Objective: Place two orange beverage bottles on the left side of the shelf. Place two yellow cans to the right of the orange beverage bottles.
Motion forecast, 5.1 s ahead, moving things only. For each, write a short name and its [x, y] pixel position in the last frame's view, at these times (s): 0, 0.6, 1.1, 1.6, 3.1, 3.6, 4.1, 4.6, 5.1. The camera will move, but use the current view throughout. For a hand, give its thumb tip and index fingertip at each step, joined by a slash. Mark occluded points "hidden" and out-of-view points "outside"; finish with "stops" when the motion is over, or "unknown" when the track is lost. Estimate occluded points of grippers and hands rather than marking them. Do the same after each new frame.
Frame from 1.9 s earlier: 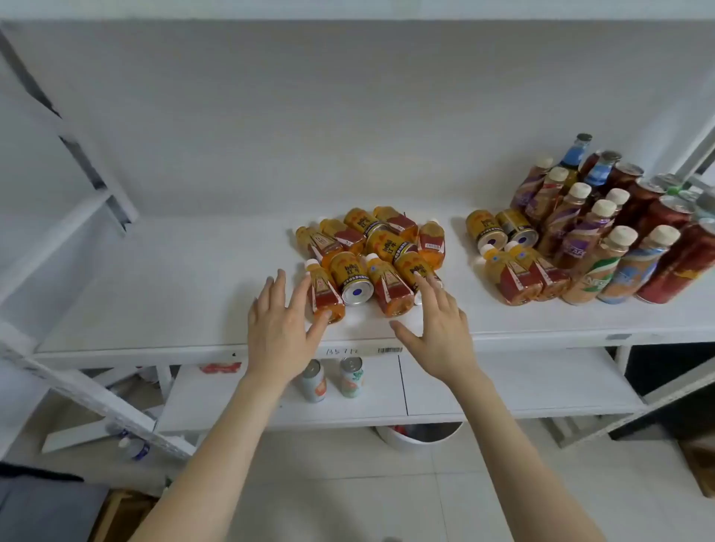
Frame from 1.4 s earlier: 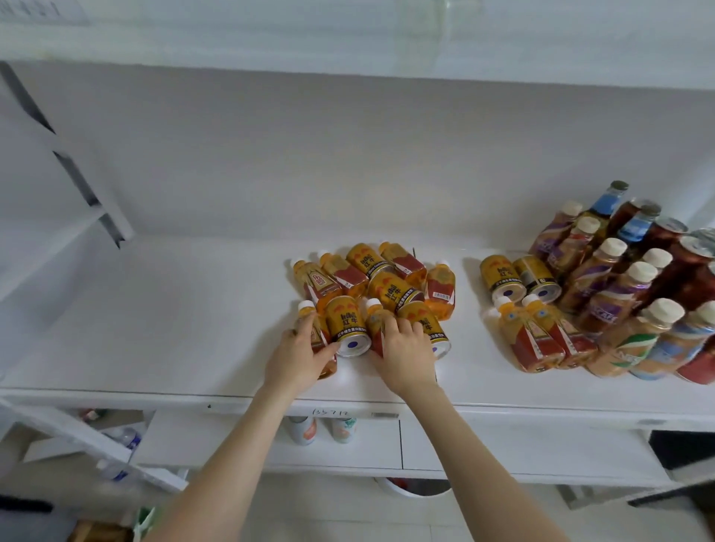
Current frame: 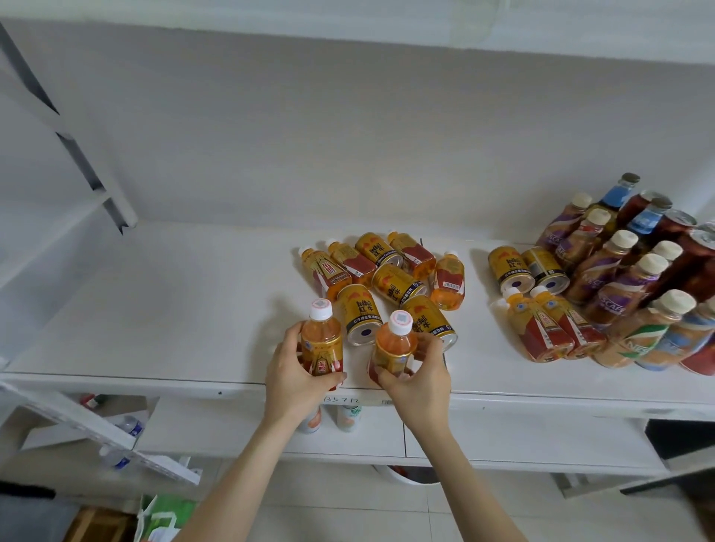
orange beverage bottle: [322, 343] [233, 337] [147, 308] [111, 273] [141, 236] stops
orange beverage bottle: [394, 346] [299, 339] [198, 310] [151, 278] [175, 236] stops
left hand: [350, 378]/[312, 325] [254, 375]/[230, 321] [171, 341]/[148, 290] [137, 302]/[113, 260] [119, 273]/[115, 235] [159, 333]/[161, 294] [264, 370]/[266, 337] [350, 358]/[347, 330] [376, 311]/[357, 289]
right hand: [371, 365]/[410, 334] [283, 362]/[316, 326] [184, 329]/[213, 295] [142, 296]/[168, 264] [154, 270]/[176, 228] [204, 326]/[238, 279] [306, 366]/[339, 316] [424, 339]/[449, 299] [428, 332]/[442, 306]

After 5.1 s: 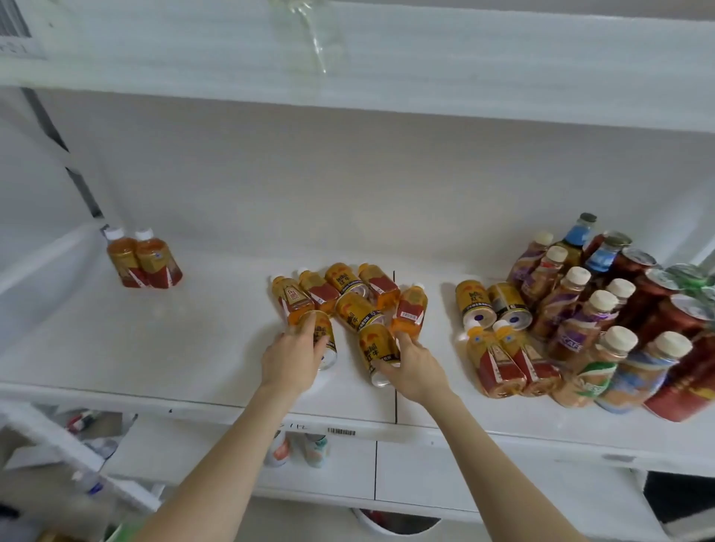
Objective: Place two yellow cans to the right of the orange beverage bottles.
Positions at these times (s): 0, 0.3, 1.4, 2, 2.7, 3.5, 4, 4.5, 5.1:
yellow can: [320, 339] [322, 339] [324, 361] [327, 372] [314, 381] [184, 329] [165, 296] [179, 275] [185, 268]
yellow can: [379, 352] [376, 350] [397, 365] [399, 368] [371, 380] [239, 333] [203, 295] [214, 278] [218, 271]
left hand: [325, 336]/[311, 315] [338, 341]/[310, 325] [336, 391]/[314, 363] [349, 394]/[322, 354] [332, 406]/[310, 362] [191, 349]/[180, 313] [164, 312]/[164, 279] [181, 283]/[168, 285] [184, 275]/[180, 281]
right hand: [374, 359]/[394, 335] [366, 358]/[389, 345] [379, 385]/[408, 350] [379, 383]/[406, 351] [351, 399]/[377, 359] [218, 345]/[249, 314] [182, 303]/[214, 284] [198, 287]/[230, 271] [206, 281]/[232, 261]

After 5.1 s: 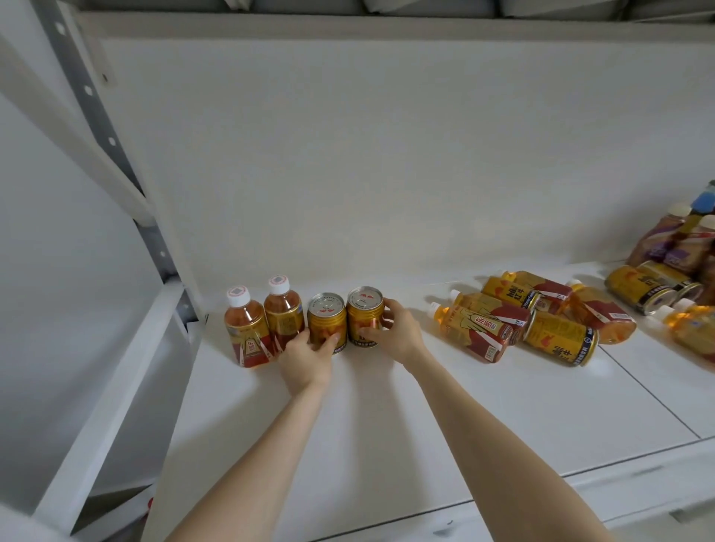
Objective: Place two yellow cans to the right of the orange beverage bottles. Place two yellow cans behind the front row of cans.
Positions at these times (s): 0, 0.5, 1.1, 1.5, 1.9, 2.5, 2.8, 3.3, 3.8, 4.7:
yellow can: [511, 294] [511, 294] [511, 294] [511, 294] [511, 294] [511, 294] [511, 294] [516, 295] [533, 294] [607, 352]
yellow can: [560, 338] [560, 338] [560, 338] [560, 338] [560, 338] [560, 338] [564, 333] [563, 340] [576, 344] [673, 363]
left hand: [336, 332]/[328, 341] [339, 368]/[321, 341] [415, 412]/[401, 357] [515, 444]/[488, 388] [594, 397]/[554, 356] [577, 303]/[534, 291] [541, 281]/[501, 279] [540, 285]/[495, 283] [551, 303]/[518, 278] [633, 376]/[593, 328]
right hand: [360, 332]/[375, 301] [367, 357]/[387, 310] [489, 407]/[513, 342] [573, 398]/[589, 334] [648, 390]/[646, 324] [617, 359]/[601, 307] [616, 341]/[575, 308] [596, 351]/[579, 321] [604, 358]/[582, 319] [686, 385]/[681, 343]

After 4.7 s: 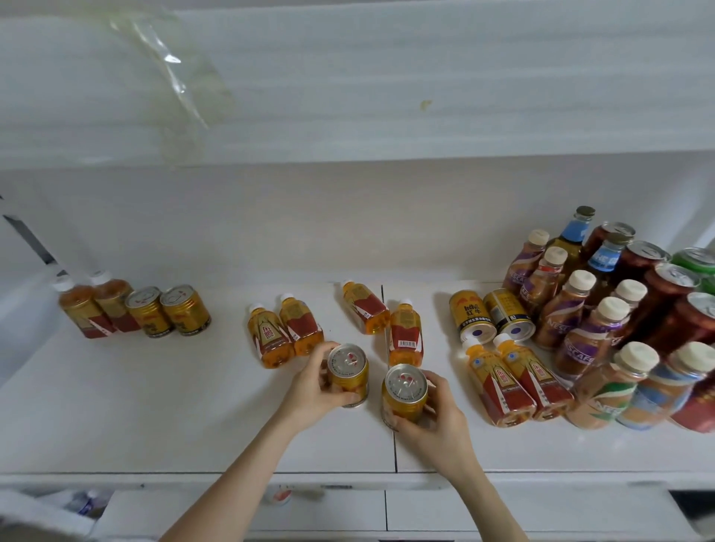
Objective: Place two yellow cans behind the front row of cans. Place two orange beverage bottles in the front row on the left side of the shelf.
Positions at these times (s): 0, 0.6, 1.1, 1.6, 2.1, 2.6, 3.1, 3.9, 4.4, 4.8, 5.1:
yellow can: [347, 374] [337, 405] [252, 426] [161, 416] [83, 397] [122, 351] [137, 337] stops
yellow can: [404, 396] [398, 398] [324, 411] [218, 408] [147, 391] [165, 349] [180, 335] [171, 336] stops
left hand: [360, 401]/[346, 351] [353, 434]/[333, 381] [263, 462]/[252, 400] [164, 449]/[160, 405] [81, 425]/[88, 386] [121, 372]/[122, 336] [140, 358]/[135, 333] [102, 387]/[109, 348] [151, 407]/[158, 373] [225, 411]/[225, 381] [279, 402]/[278, 367]
right hand: [389, 418]/[412, 378] [379, 425]/[404, 383] [298, 436]/[331, 393] [188, 432]/[220, 389] [117, 411]/[155, 373] [139, 364]/[174, 334] [161, 353]/[190, 327] [150, 385]/[182, 340] [199, 407]/[231, 357] [273, 418]/[302, 365] [346, 402]/[377, 353]

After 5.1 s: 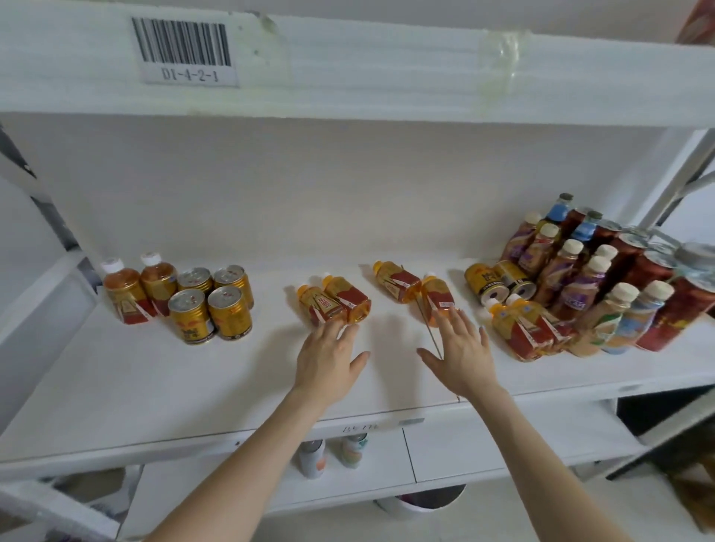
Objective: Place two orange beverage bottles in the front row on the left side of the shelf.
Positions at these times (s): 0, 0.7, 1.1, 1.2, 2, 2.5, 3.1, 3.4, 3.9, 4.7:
orange beverage bottle: [397, 280] [397, 280] [399, 283] [396, 282] [416, 303] [418, 332] [356, 367] [304, 373] [176, 389] [76, 349]
orange beverage bottle: [437, 300] [437, 300] [438, 302] [439, 301] [459, 311] [462, 323] [402, 349] [351, 354] [238, 374] [135, 333]
left hand: [366, 351]/[354, 326] [410, 290]/[389, 289] [408, 264]/[386, 279] [413, 273]/[386, 278] [429, 319]/[409, 296] [428, 351]/[411, 317] [366, 391]/[350, 349] [313, 396]/[296, 354] [181, 417]/[171, 370] [85, 373]/[73, 332]
right hand: [419, 348]/[438, 307] [449, 303]/[460, 282] [430, 294]/[444, 296] [431, 296]/[444, 299] [453, 328]/[465, 301] [451, 341]/[468, 312] [388, 372]/[411, 334] [337, 379]/[359, 340] [220, 404]/[252, 358] [119, 353]/[151, 327]

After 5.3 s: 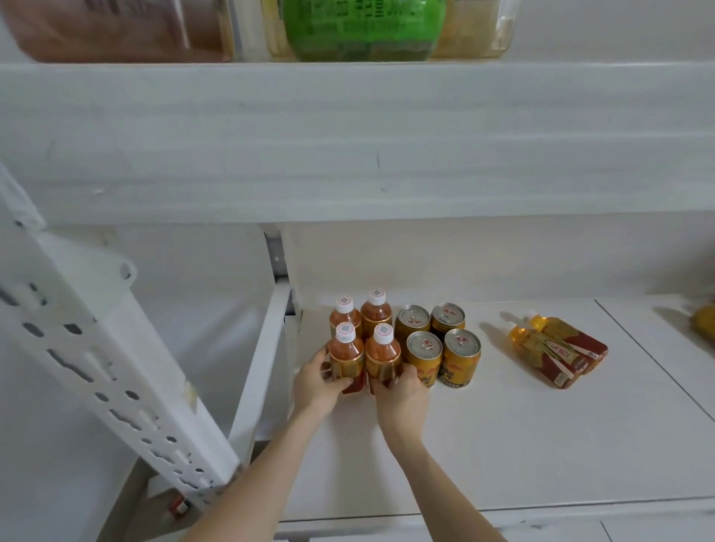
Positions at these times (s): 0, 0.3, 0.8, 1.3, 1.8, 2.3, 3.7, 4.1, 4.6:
orange beverage bottle: [545, 356] [545, 356] [545, 356] [545, 356] [545, 356] [545, 356] [606, 379] [605, 399] [616, 417]
orange beverage bottle: [571, 342] [571, 342] [571, 342] [571, 342] [571, 342] [571, 342] [619, 366] [660, 385] [678, 402]
left hand: [355, 380]/[337, 344] [353, 376]/[340, 346] [358, 401]/[340, 365] [414, 453]/[391, 411] [538, 450]/[499, 408] [603, 415]/[564, 376] [630, 403]/[592, 368] [631, 419]/[584, 376] [644, 443]/[592, 395]
right hand: [376, 376]/[393, 376] [390, 373]/[390, 378] [389, 412]/[410, 378] [485, 448]/[511, 398] [575, 442]/[576, 394] [635, 391]/[637, 346] [633, 399]/[628, 362] [671, 410]/[667, 368] [688, 429]/[683, 385]

